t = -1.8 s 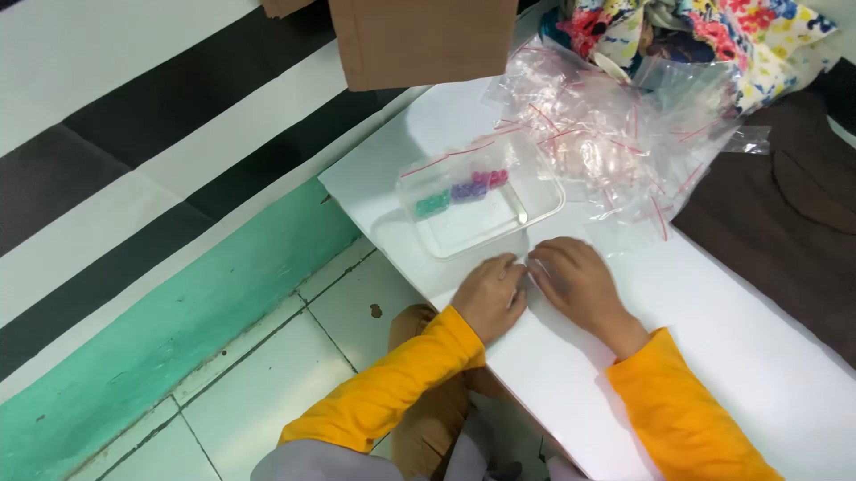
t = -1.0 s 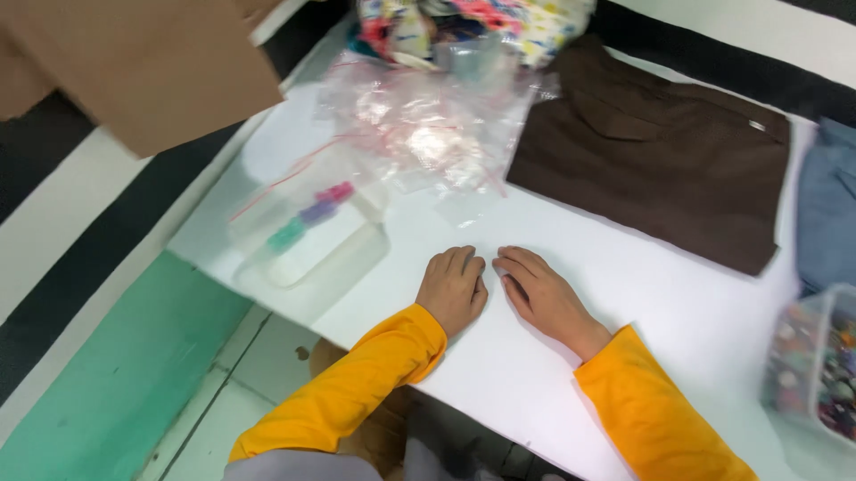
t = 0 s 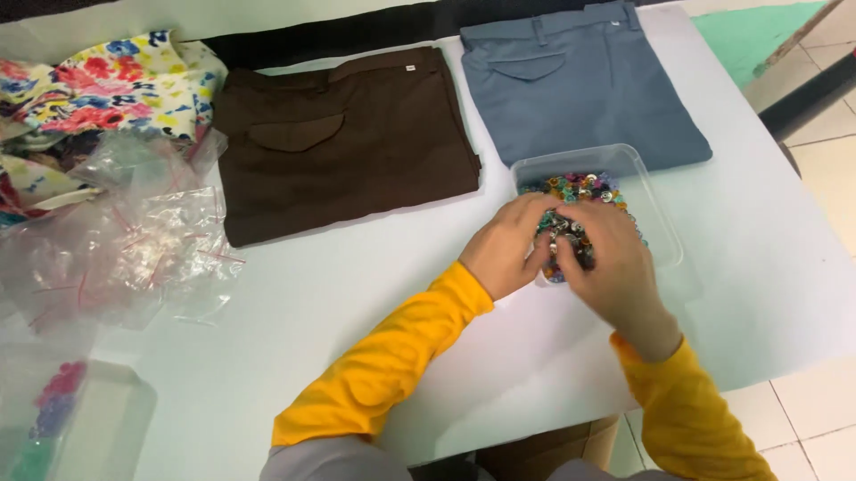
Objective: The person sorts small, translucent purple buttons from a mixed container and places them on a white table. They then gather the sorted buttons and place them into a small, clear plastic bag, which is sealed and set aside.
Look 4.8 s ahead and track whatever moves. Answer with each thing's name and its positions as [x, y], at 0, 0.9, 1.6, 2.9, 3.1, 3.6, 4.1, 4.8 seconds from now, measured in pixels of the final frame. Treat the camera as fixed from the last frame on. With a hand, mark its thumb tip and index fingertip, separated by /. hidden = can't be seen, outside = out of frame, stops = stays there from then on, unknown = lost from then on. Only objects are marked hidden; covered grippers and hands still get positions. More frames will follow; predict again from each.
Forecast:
translucent purple button: hidden hidden hidden hidden hidden hidden [543, 187] [461, 221]
translucent purple button: hidden hidden hidden [584, 186] [584, 185] [578, 191] [576, 184] [400, 239]
left hand: [545, 236]/[558, 197] [551, 214]/[555, 195] [574, 195]/[577, 157] [566, 208]/[569, 181] [557, 210]/[560, 197] [570, 196]/[571, 163] [540, 188]/[543, 179] [386, 251]/[390, 244]
right hand: [559, 236]/[559, 211] [587, 214]/[573, 185] [592, 177]/[593, 156] [588, 189]/[584, 172] [591, 188]/[586, 172] [581, 194]/[586, 162] [585, 183]/[579, 175] [399, 240]/[396, 238]

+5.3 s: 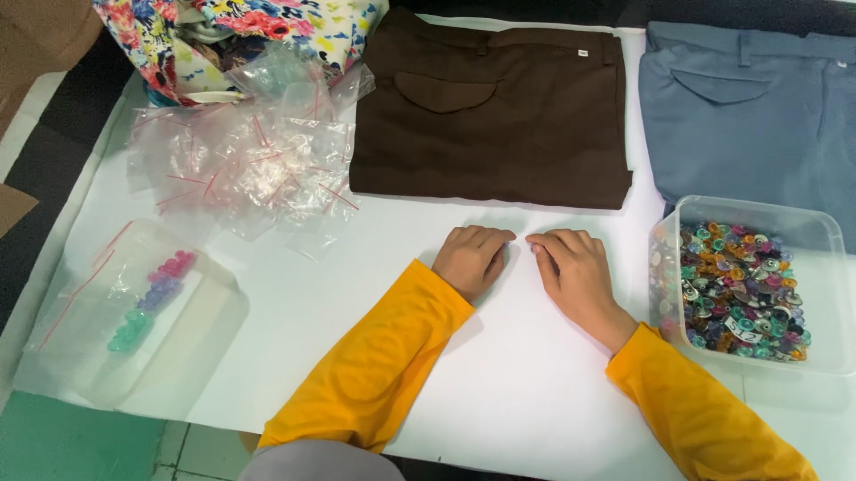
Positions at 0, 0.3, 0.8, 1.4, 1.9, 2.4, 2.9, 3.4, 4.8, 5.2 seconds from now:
translucent purple button: [536, 246] [504, 247] [502, 239] stops
translucent purple button: hidden hidden hidden hidden hidden hidden hidden [739, 259] [436, 234] [439, 238]
translucent purple button: hidden hidden hidden hidden hidden hidden hidden [798, 246] [469, 238] [467, 236]
left hand: [501, 253]/[509, 238] [503, 255]/[509, 234] [567, 285]/[579, 267] [691, 263]/[689, 263] [695, 260]/[701, 260] [721, 264]/[759, 241] [726, 283]/[722, 287] [751, 274]/[762, 258] [433, 246]/[441, 224] [438, 248]/[444, 232]
right hand: [537, 250]/[530, 242] [533, 256]/[532, 240] [576, 316]/[569, 314] [724, 284]/[715, 246] [740, 272]/[736, 249] [781, 266]/[782, 235] [764, 261]/[768, 242] [821, 245]/[827, 244] [458, 240]/[465, 225] [494, 247]/[493, 228]

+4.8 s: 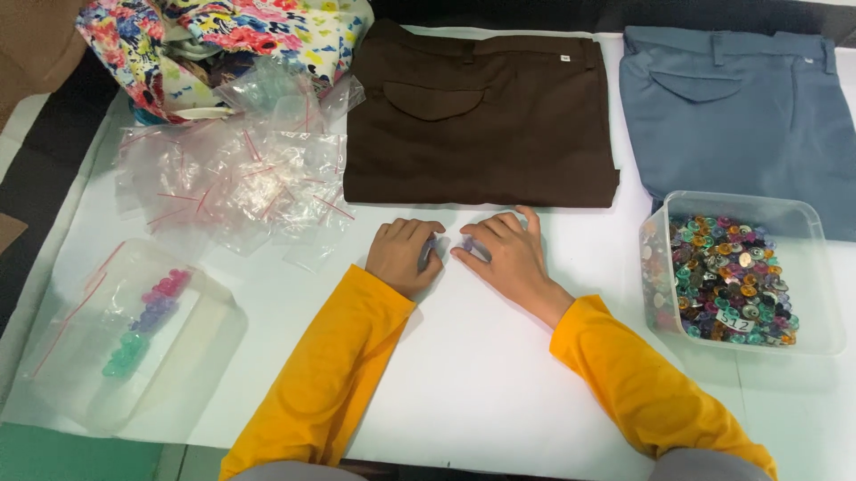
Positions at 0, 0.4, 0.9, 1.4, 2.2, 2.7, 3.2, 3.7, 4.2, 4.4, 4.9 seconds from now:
left hand: [433, 254]/[440, 232] [438, 256]/[442, 239] [445, 259]/[444, 234] [432, 250]/[442, 232] [656, 297]/[666, 270] [687, 287]/[717, 220] [698, 254]/[709, 238] [726, 247]/[757, 229] [714, 284]/[730, 255] [706, 272]/[720, 260] [713, 260]/[740, 226]
right hand: [457, 247]/[464, 232] [493, 251]/[491, 234] [494, 252]/[495, 228] [524, 251]/[518, 236] [759, 246]/[765, 238] [728, 289]/[747, 237] [754, 277]/[751, 255] [792, 268]/[770, 249] [796, 257]/[795, 244] [800, 254]/[794, 249] [780, 266]/[773, 261]

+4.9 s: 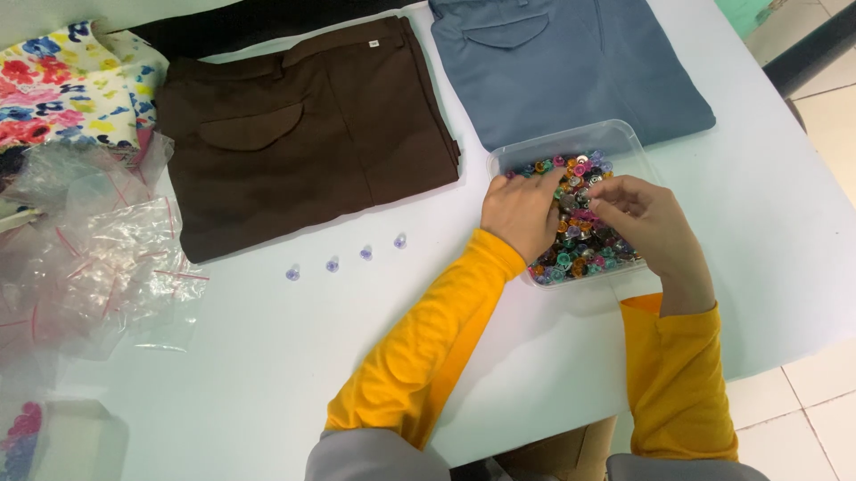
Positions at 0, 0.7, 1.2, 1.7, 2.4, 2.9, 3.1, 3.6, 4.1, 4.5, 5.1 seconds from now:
translucent purple button: hidden hidden [400, 286] [371, 285] [368, 288] [368, 288] [369, 285] stops
translucent purple button: hidden [598, 182] [438, 299] [402, 269] stops
left hand: [551, 210]/[561, 171] [573, 220]/[577, 217] [403, 287]/[405, 284] [367, 292]/[369, 284] [370, 297]/[368, 276] [369, 299]/[368, 279] [375, 300]/[374, 280] [558, 258]/[555, 209] [544, 218]/[535, 198] [544, 201]/[541, 167] [538, 201]/[553, 159]
right hand: [593, 202]/[588, 199] [600, 180]/[603, 186] [417, 308]/[422, 298] [386, 280]/[388, 267] [391, 290]/[390, 275] [391, 291]/[389, 270] [399, 289]/[393, 278] [556, 207]/[555, 166] [554, 217]/[551, 175] [581, 195]/[563, 178] [588, 194]/[568, 167]

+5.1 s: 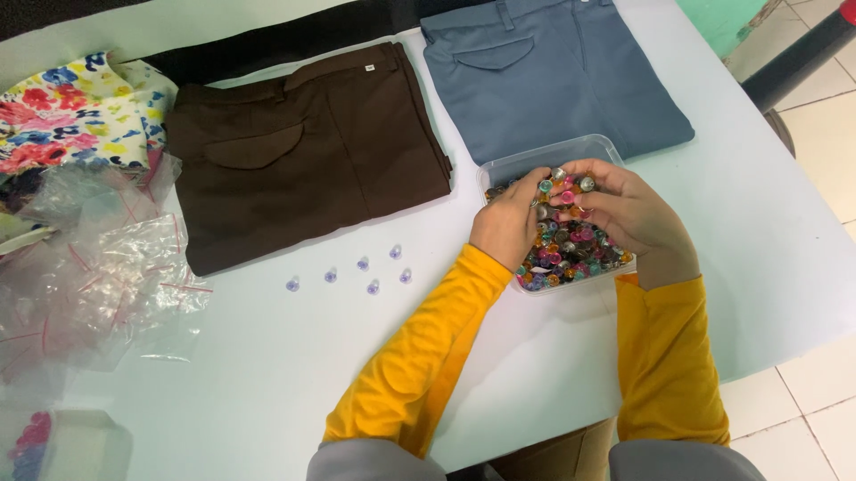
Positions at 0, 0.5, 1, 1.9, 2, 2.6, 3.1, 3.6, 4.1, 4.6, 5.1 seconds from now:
translucent purple button: hidden hidden hidden hidden hidden hidden hidden [551, 196] [549, 194] [485, 241] [311, 302]
translucent purple button: hidden hidden hidden hidden hidden hidden hidden hidden hidden [562, 183] [343, 302]
left hand: [533, 209]/[545, 170] [556, 197]/[544, 181] [545, 204]/[552, 186] [542, 205]/[541, 194] [546, 198]/[545, 186] [534, 225]/[535, 228] [545, 202]/[550, 183] [554, 203]/[556, 187] [553, 201]/[557, 184] [477, 244]/[489, 236] [313, 305]/[307, 299]
right hand: [579, 201]/[559, 176] [586, 167]/[558, 170] [568, 197]/[560, 165] [561, 206]/[557, 177] [567, 205]/[569, 168] [555, 234]/[547, 204] [578, 204]/[563, 186] [573, 201]/[563, 184] [568, 199]/[562, 179] [558, 190]/[554, 178] [386, 291]/[380, 284]

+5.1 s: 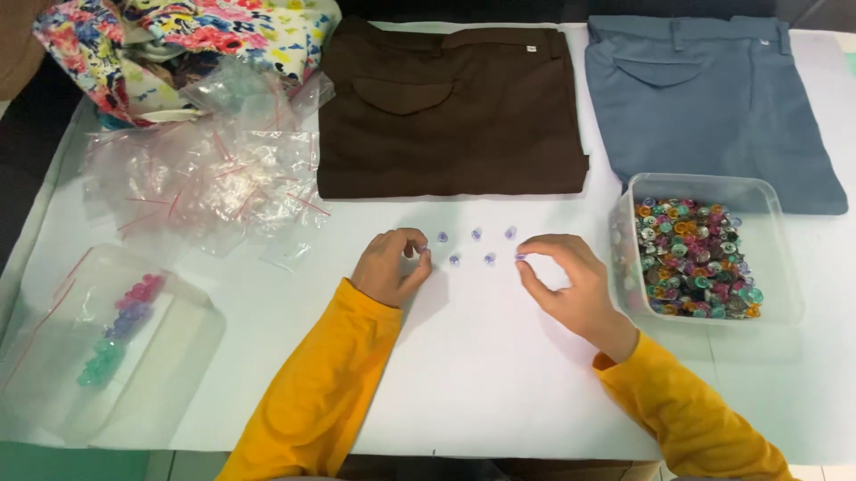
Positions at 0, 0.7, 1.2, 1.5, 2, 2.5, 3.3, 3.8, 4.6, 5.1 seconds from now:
translucent purple button: [423, 250] [404, 262] hidden hidden hidden [404, 256] stops
translucent purple button: [455, 259] [430, 262] [437, 262] [457, 263] hidden hidden [443, 260] stops
left hand: [425, 253]/[423, 245] [409, 267]/[405, 254] [414, 272]/[410, 246] [436, 273]/[430, 260] [454, 279]/[449, 258] [485, 266]/[479, 256] [525, 311]/[540, 319] [666, 313]/[687, 224] [671, 255]/[683, 219] [686, 254]/[704, 208]
right hand: [519, 259]/[521, 250] [428, 268]/[424, 259] [439, 269]/[434, 256] [461, 267]/[463, 259] [478, 270]/[482, 255] [514, 261]/[517, 240] [691, 229]/[689, 226] [682, 315]/[685, 246] [713, 264]/[721, 208] [754, 241]/[734, 206]

